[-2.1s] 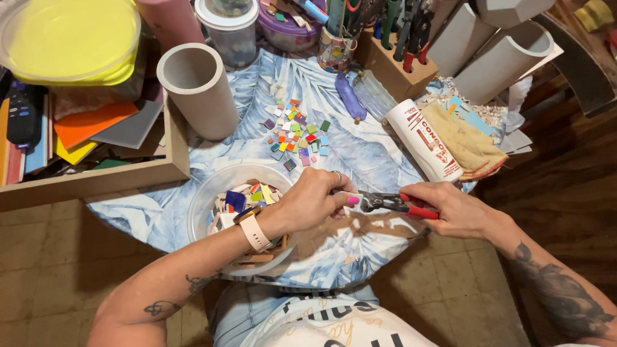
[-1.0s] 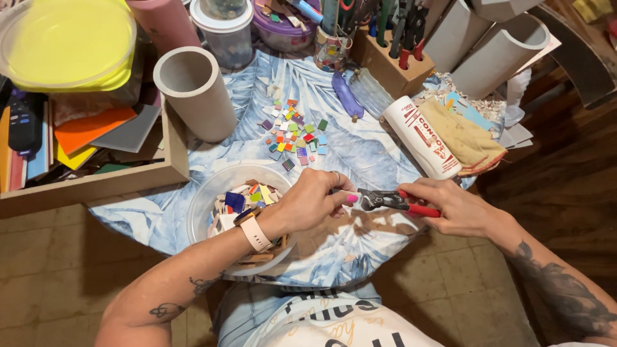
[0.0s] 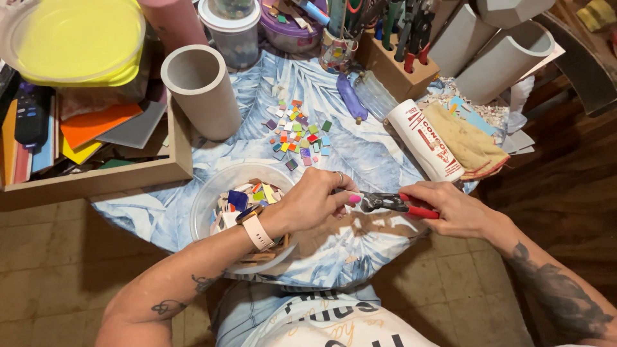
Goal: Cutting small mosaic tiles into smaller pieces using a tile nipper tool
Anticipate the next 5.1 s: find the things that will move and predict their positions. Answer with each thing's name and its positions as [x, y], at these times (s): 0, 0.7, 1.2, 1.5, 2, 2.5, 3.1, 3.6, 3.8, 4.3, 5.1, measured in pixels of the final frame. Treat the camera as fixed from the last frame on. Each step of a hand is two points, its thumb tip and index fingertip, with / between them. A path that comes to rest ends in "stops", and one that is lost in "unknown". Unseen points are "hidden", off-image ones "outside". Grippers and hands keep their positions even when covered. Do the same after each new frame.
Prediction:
left hand: [353, 195]/[356, 202] [352, 194]/[354, 203] [354, 194]/[358, 200] [348, 189]/[359, 188] [352, 197]/[352, 189] [353, 196]/[353, 192] [355, 196]/[356, 203] stops

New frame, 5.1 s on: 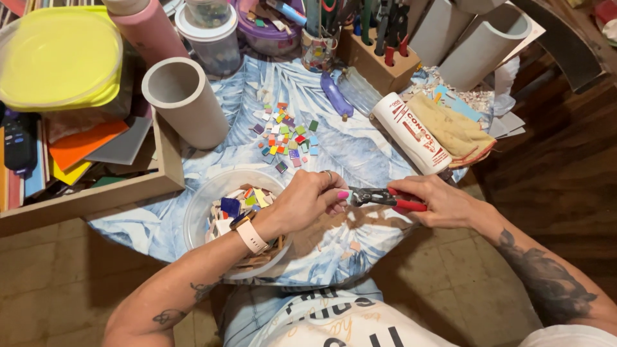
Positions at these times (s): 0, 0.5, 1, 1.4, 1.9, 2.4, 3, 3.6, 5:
red-handled tile nipper: [386, 198] [385, 199] [385, 199] [386, 198] [397, 189] [386, 189] [384, 192] [384, 191] [390, 198]
left hand: [344, 193]/[347, 199] [344, 193]/[347, 199] [344, 193]/[346, 199] [344, 193]/[347, 199] [342, 185]/[348, 188] [340, 190]/[345, 182] [339, 190]/[340, 183] [340, 191]/[341, 185] [362, 213]/[343, 177]
right hand: [407, 215]/[385, 189] [409, 216]/[384, 190] [409, 214]/[383, 190] [404, 209]/[389, 195] [412, 209]/[396, 184] [402, 209]/[387, 186] [406, 211]/[384, 187] [406, 211]/[388, 192] [399, 218]/[392, 201]

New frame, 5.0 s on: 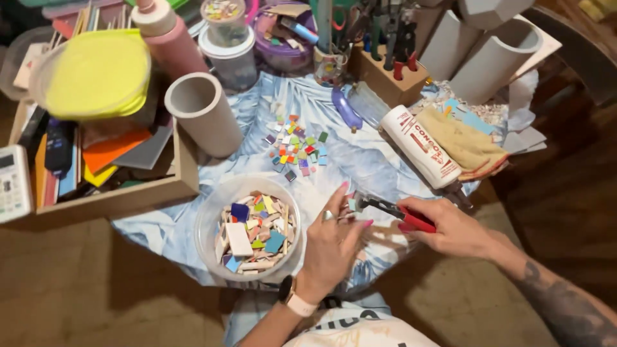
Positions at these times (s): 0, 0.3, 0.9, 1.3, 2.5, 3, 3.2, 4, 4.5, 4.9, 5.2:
red-handled tile nipper: [393, 210] [398, 203] [398, 205] [390, 201] [394, 183] [409, 189] [399, 197] [407, 200] [400, 208] [397, 212] [395, 211]
small pale turquoise tile: [353, 204] [356, 208] [357, 211] [349, 199] [366, 203] [368, 205] [369, 206] [372, 210] [357, 204] stops
left hand: [362, 223]/[343, 186] [362, 224]/[352, 200] [358, 218]/[355, 206] [330, 190]/[353, 177] [352, 193]/[368, 183] [371, 209]/[363, 192] [371, 209]/[373, 216] [368, 205]/[373, 218] [351, 198]/[353, 217] [351, 198]/[350, 215] [349, 197]/[348, 214]
right hand: [402, 231]/[396, 214] [419, 222]/[413, 214] [420, 221]/[420, 214] [408, 223]/[401, 212] [362, 213]/[383, 192] [373, 211]/[392, 196] [369, 218]/[386, 200] [368, 216]/[381, 198] [425, 225]/[403, 201] [419, 232]/[396, 205] [418, 231]/[395, 206]

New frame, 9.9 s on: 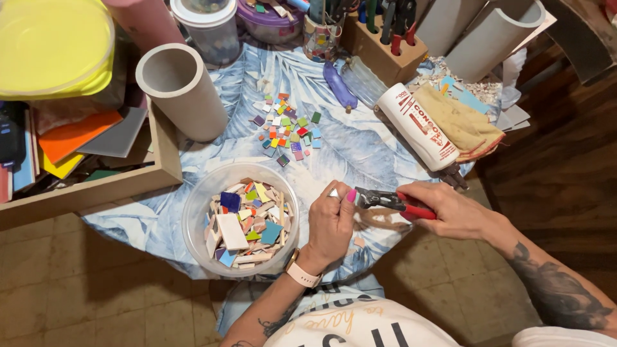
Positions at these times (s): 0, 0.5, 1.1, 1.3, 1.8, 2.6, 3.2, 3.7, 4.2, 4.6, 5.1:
red-handled tile nipper: [393, 201] [393, 203] [393, 203] [395, 199] [422, 163] [419, 162] [411, 166] [406, 165] [400, 168] [406, 223] [384, 191]
small pale turquoise tile: [356, 197] [357, 198] [356, 198] [357, 195] [354, 191] [349, 181] [339, 171] hidden hidden hidden hidden
left hand: [350, 190]/[350, 209] [352, 192]/[352, 210] [350, 191]/[352, 210] [351, 190]/[353, 208] [350, 202]/[356, 198] [343, 197]/[358, 176] [322, 178]/[346, 165] [377, 234]/[384, 237] [290, 140]/[286, 133] [267, 164]/[259, 139] [243, 204]/[241, 199]
right hand: [413, 222]/[394, 198] [411, 223]/[395, 201] [412, 221]/[397, 203] [416, 219]/[397, 197] [400, 181]/[395, 171] [398, 183]/[395, 169] [393, 188]/[390, 172] [388, 190]/[388, 173] [384, 191]/[384, 172] [383, 249]/[373, 243] [368, 210]/[365, 204]

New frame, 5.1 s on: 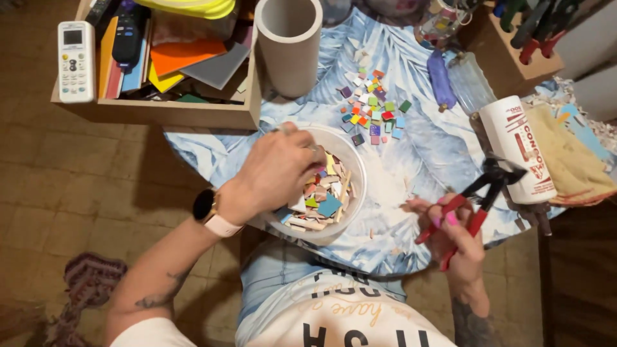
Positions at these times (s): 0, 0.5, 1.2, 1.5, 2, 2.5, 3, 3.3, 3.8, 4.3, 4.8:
red-handled tile nipper: [472, 204] [507, 207] [522, 217] [490, 211] [464, 198] [473, 188] [471, 193] [457, 201] [456, 206] [472, 205] [473, 195]
pale yellow tile shard: hidden hidden hidden hidden [414, 196] [414, 186] [418, 190] [409, 199] [409, 202] [429, 191] [422, 183]
left hand: [320, 168]/[319, 163] [315, 165]/[313, 171] [363, 174]/[351, 176] [419, 179]/[415, 187] [407, 195]/[406, 182] [407, 192]/[410, 177] [405, 194]/[407, 180] [402, 200]/[404, 189] [404, 202]/[405, 193] [421, 172]/[425, 164] [413, 165]/[440, 161]
right hand: [447, 217]/[443, 210] [473, 220]/[468, 203] [490, 231]/[481, 209] [473, 234]/[473, 210] [480, 225]/[467, 192] [483, 216]/[470, 186] [481, 220]/[470, 186] [475, 229]/[460, 195] [475, 234]/[456, 203] [486, 239]/[475, 212] [484, 223]/[476, 200]

